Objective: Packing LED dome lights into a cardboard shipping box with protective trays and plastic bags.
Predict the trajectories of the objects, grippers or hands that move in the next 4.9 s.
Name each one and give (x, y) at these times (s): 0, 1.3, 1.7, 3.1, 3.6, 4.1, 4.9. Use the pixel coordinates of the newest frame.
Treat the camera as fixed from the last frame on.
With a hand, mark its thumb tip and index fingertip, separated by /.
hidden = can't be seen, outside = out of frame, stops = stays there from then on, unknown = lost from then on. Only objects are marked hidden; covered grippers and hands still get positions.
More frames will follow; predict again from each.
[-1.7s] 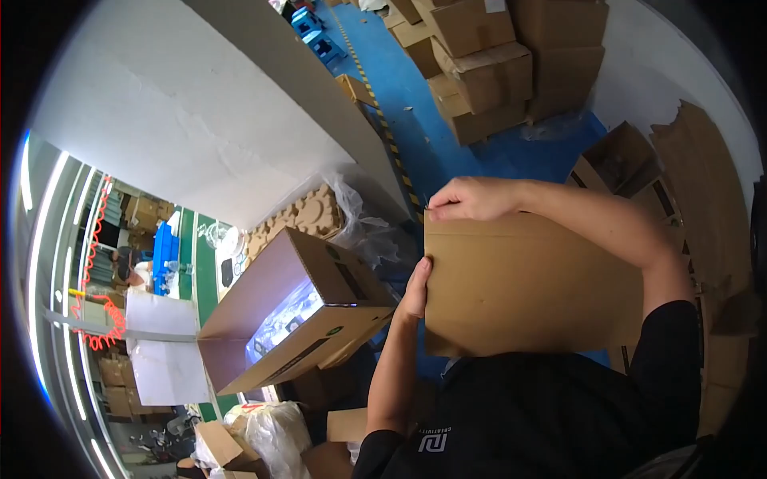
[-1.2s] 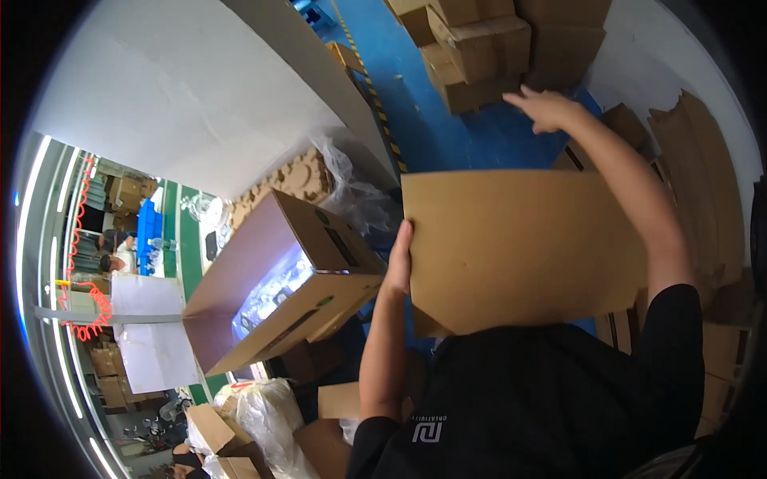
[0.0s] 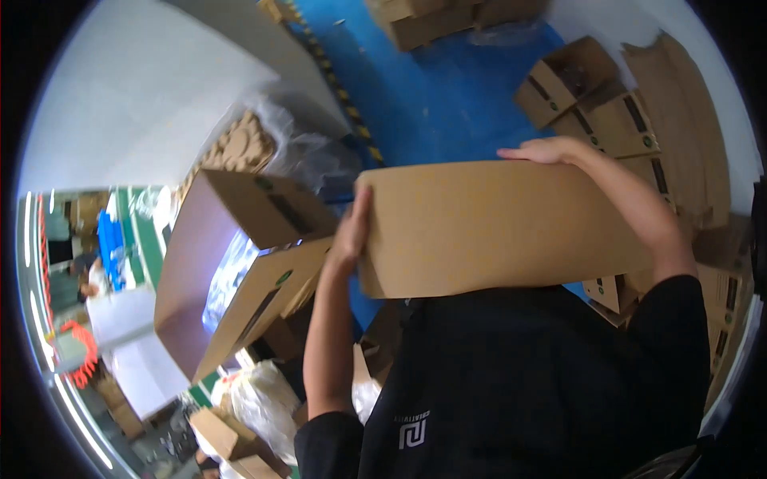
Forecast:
folded cardboard insert tray: (503, 228) (521, 209) (509, 226) (226, 292) (199, 308) (189, 313) (184, 297)
left hand: (368, 191)/(378, 195) (325, 187)/(349, 188) (331, 221)/(358, 216) (163, 346)/(165, 338) (166, 316)/(166, 314) (159, 323)/(157, 316) (195, 375)/(184, 369)
right hand: (499, 154)/(514, 175) (643, 163)/(620, 152) (655, 161)/(647, 146) unknown

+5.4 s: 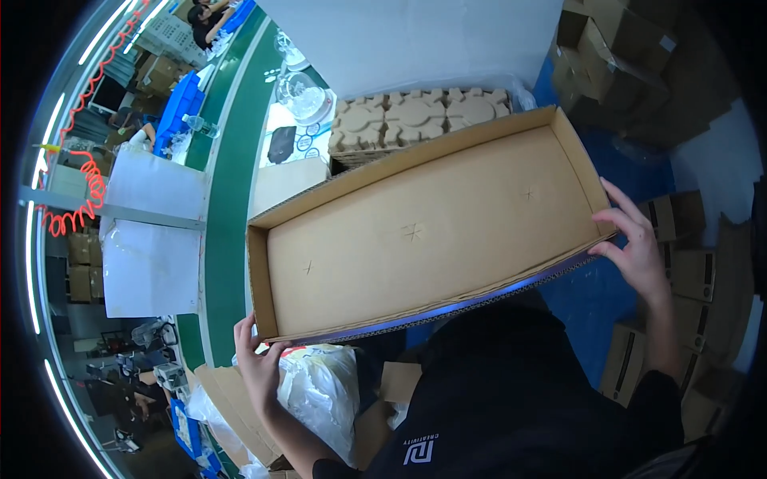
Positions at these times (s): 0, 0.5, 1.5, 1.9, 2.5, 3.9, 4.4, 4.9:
folded cardboard insert tray: (415, 232) (423, 249) (436, 256) (440, 258) (436, 264) (435, 259) stops
left hand: (281, 343)/(254, 310) (317, 324)/(294, 270) (355, 306)/(349, 253) (355, 308)/(348, 259) (362, 314)/(350, 268) (380, 286)/(376, 248) (346, 278)/(349, 272) (353, 282)/(352, 268)
right hand: (595, 249)/(601, 221) (552, 248)/(549, 200) (540, 250)/(526, 210) (537, 249)/(529, 212) (530, 255)/(524, 225) (488, 249)/(476, 220) (520, 231)/(524, 221) (519, 232)/(506, 219)

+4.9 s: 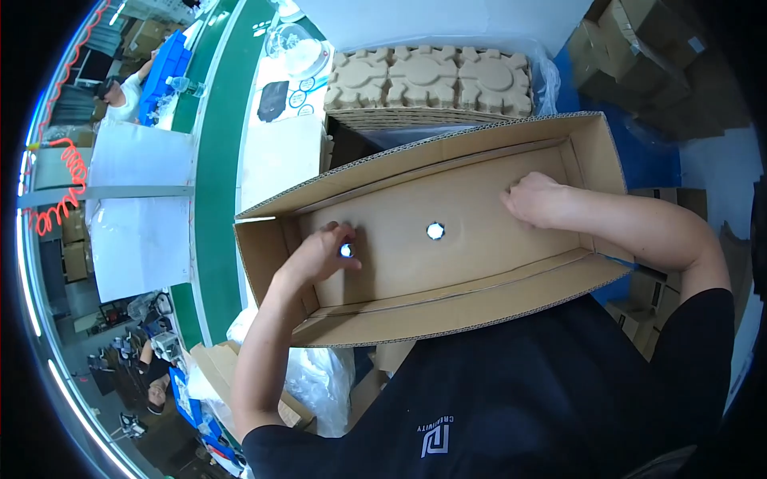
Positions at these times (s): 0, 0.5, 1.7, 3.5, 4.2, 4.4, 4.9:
folded cardboard insert tray: (435, 234) (438, 236) (470, 267) (412, 416) hidden hidden hidden
printed cardboard shipping box with dome lights: (435, 242) (435, 242) (482, 289) (405, 421) outside stops
open carton of clear plastic bags: (381, 371) (381, 371) (381, 371) hidden (420, 399) (425, 390) (426, 407)
left hand: (350, 258)/(348, 243) (360, 267)/(363, 229) (340, 379)/(336, 370) (461, 404)/(448, 409) (431, 341)/(432, 348) (441, 327)/(441, 334) (456, 356)/(449, 359)
right hand: (530, 216)/(517, 199) (535, 224)/(517, 195) (609, 153)/(596, 118) (400, 337)/(381, 331) (526, 239)/(520, 237) (551, 233)/(547, 230) (604, 221)/(605, 227)

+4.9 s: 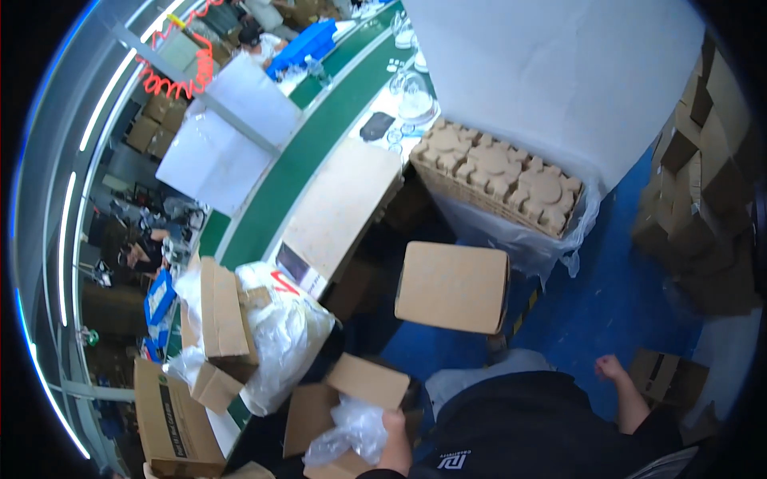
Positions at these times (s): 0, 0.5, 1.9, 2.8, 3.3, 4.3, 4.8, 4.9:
printed cardboard shipping box: hidden hidden outside outside (587, 459) (534, 434) (364, 315) (337, 291)
open carton of clear plastic bags: (348, 425) (359, 402) hidden hidden (354, 422) stops
left hand: (401, 405)/(394, 404) (403, 406)/(393, 405) (445, 396)/(439, 385) (479, 426)/(465, 422) (480, 441)/(474, 435) (484, 376)/(465, 355) (381, 317)/(348, 300) (298, 309)/(275, 294)
right hand: (594, 361)/(593, 367) (547, 348)/(547, 346) (531, 459)/(526, 461) (552, 468)/(556, 467) (576, 457)/(579, 455) unknown

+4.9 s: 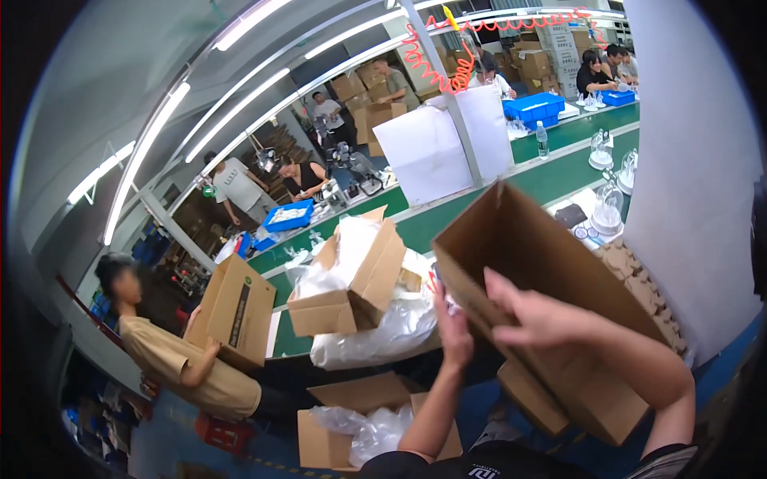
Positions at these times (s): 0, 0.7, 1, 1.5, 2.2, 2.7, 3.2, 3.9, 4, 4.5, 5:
printed cardboard shipping box: (545, 305) (557, 332) (559, 346) (558, 356) (552, 367) (549, 370) (560, 362) (568, 369) stops
left hand: (464, 308)/(447, 286) (451, 299)/(453, 283) (446, 320)/(444, 301) (443, 319)/(441, 301) (443, 314)/(444, 298) (443, 313)/(443, 297) (457, 292)/(453, 272) (585, 326)/(603, 321) (587, 328)/(607, 322) (589, 335)/(603, 328) (576, 306)/(575, 308)
right hand: (505, 339)/(490, 283) (661, 282)/(663, 271) (635, 352)/(644, 321) (631, 353)/(642, 326) (634, 338)/(642, 328) (634, 338)/(643, 327) (628, 353)/(637, 334) (629, 347)/(638, 331) stops

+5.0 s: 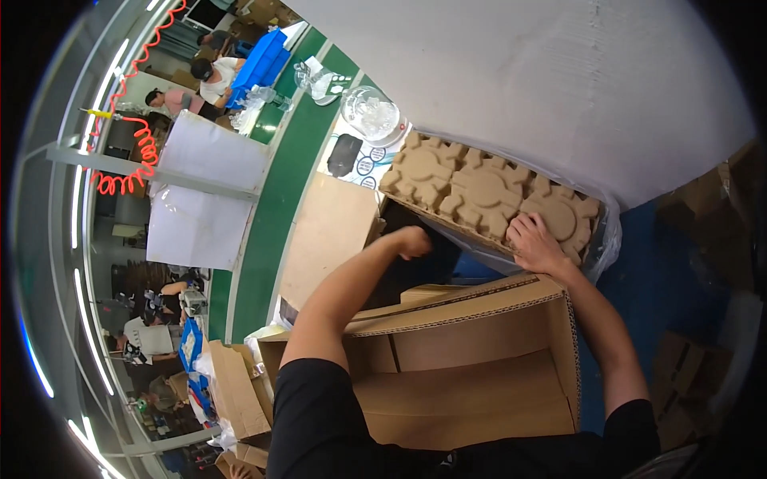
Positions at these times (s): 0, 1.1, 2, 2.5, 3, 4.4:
molded pulp protective tray: (488, 194) (490, 199) (482, 195) (407, 297) (397, 341) (366, 371)
left hand: (426, 250)/(428, 248) (392, 174)/(389, 182) (301, 194)/(311, 197) (318, 348)/(301, 338) (280, 390)/(272, 364) (313, 389)/(296, 386)
right hand: (519, 253)/(516, 237) (590, 258)/(585, 263) (669, 258)/(651, 235) (588, 278)/(558, 225) unknown

